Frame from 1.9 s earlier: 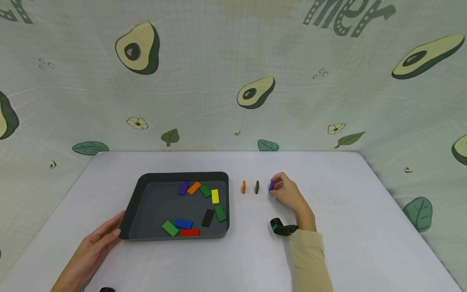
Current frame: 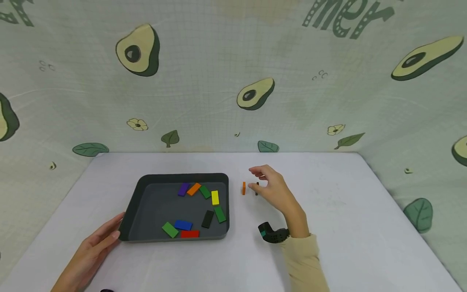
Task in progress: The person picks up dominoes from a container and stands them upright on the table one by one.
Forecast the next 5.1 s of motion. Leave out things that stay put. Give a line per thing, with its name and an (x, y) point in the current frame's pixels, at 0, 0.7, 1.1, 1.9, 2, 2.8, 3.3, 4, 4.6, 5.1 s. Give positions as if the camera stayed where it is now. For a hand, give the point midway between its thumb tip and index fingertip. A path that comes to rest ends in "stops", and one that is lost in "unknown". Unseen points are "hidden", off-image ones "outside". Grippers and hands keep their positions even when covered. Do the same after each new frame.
green domino: (220, 215) (220, 215) (220, 215) (218, 211) (219, 212) hidden hidden hidden (231, 200) (249, 186)
right hand: (250, 180) (226, 194) (217, 202) (212, 215) (213, 216) (216, 220) (213, 221) (215, 218) (223, 203) (246, 188)

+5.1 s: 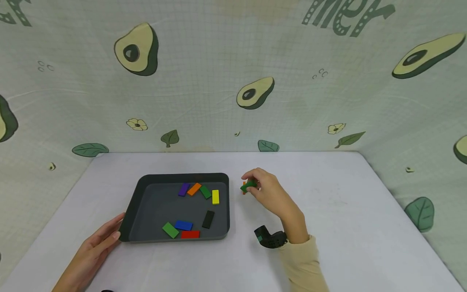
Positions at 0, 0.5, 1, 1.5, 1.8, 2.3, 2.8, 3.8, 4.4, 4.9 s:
green domino: (249, 186) (265, 178) (282, 173) (287, 182) (286, 186) stops
right hand: (246, 188) (267, 180) (286, 175) (290, 182) (290, 186) (290, 189) (289, 189) (288, 187) (285, 182) (265, 181)

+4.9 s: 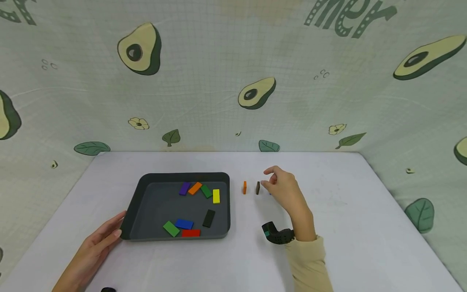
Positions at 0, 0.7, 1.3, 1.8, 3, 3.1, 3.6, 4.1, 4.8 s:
right hand: (265, 180) (230, 196) (212, 210) (208, 215) (210, 222) (210, 222) (209, 223) (207, 223) (206, 216)

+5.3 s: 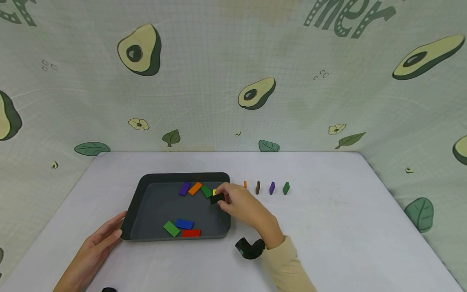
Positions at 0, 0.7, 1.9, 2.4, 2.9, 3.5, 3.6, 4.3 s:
black domino: (217, 198) (246, 180) (289, 170) (295, 173) (298, 180) (298, 185) stops
right hand: (218, 201) (247, 182) (294, 171) (301, 172) (304, 177) (304, 182) stops

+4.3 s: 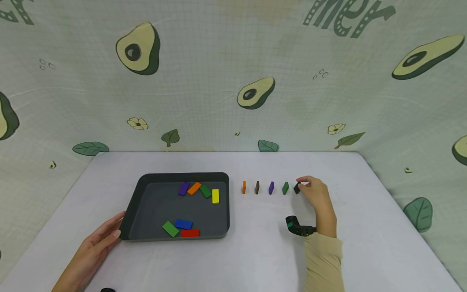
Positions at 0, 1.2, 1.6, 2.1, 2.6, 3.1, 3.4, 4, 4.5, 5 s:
green domino: (206, 191) (206, 191) (206, 191) (206, 191) (206, 191) (206, 191) (206, 191) (206, 191) (205, 191) (203, 201)
right hand: (302, 185) (303, 183) (301, 174) (282, 168) (252, 174) (234, 182) (223, 190) (205, 204) (203, 210) (203, 214)

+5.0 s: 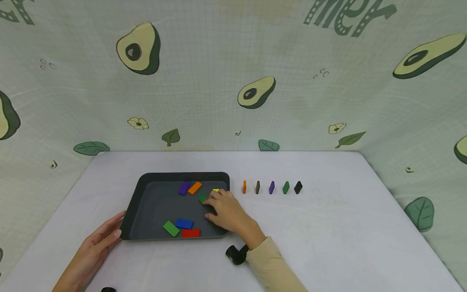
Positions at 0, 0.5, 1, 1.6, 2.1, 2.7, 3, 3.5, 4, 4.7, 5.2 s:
green domino: (204, 200) (207, 210) (206, 211) (205, 212) (201, 211) (212, 195) (222, 187) (237, 180) (262, 179) (300, 176) (317, 176)
right hand: (204, 214) (207, 219) (208, 218) (207, 216) (207, 214) (217, 196) (226, 188) (242, 180) (269, 180) (310, 176) (328, 176)

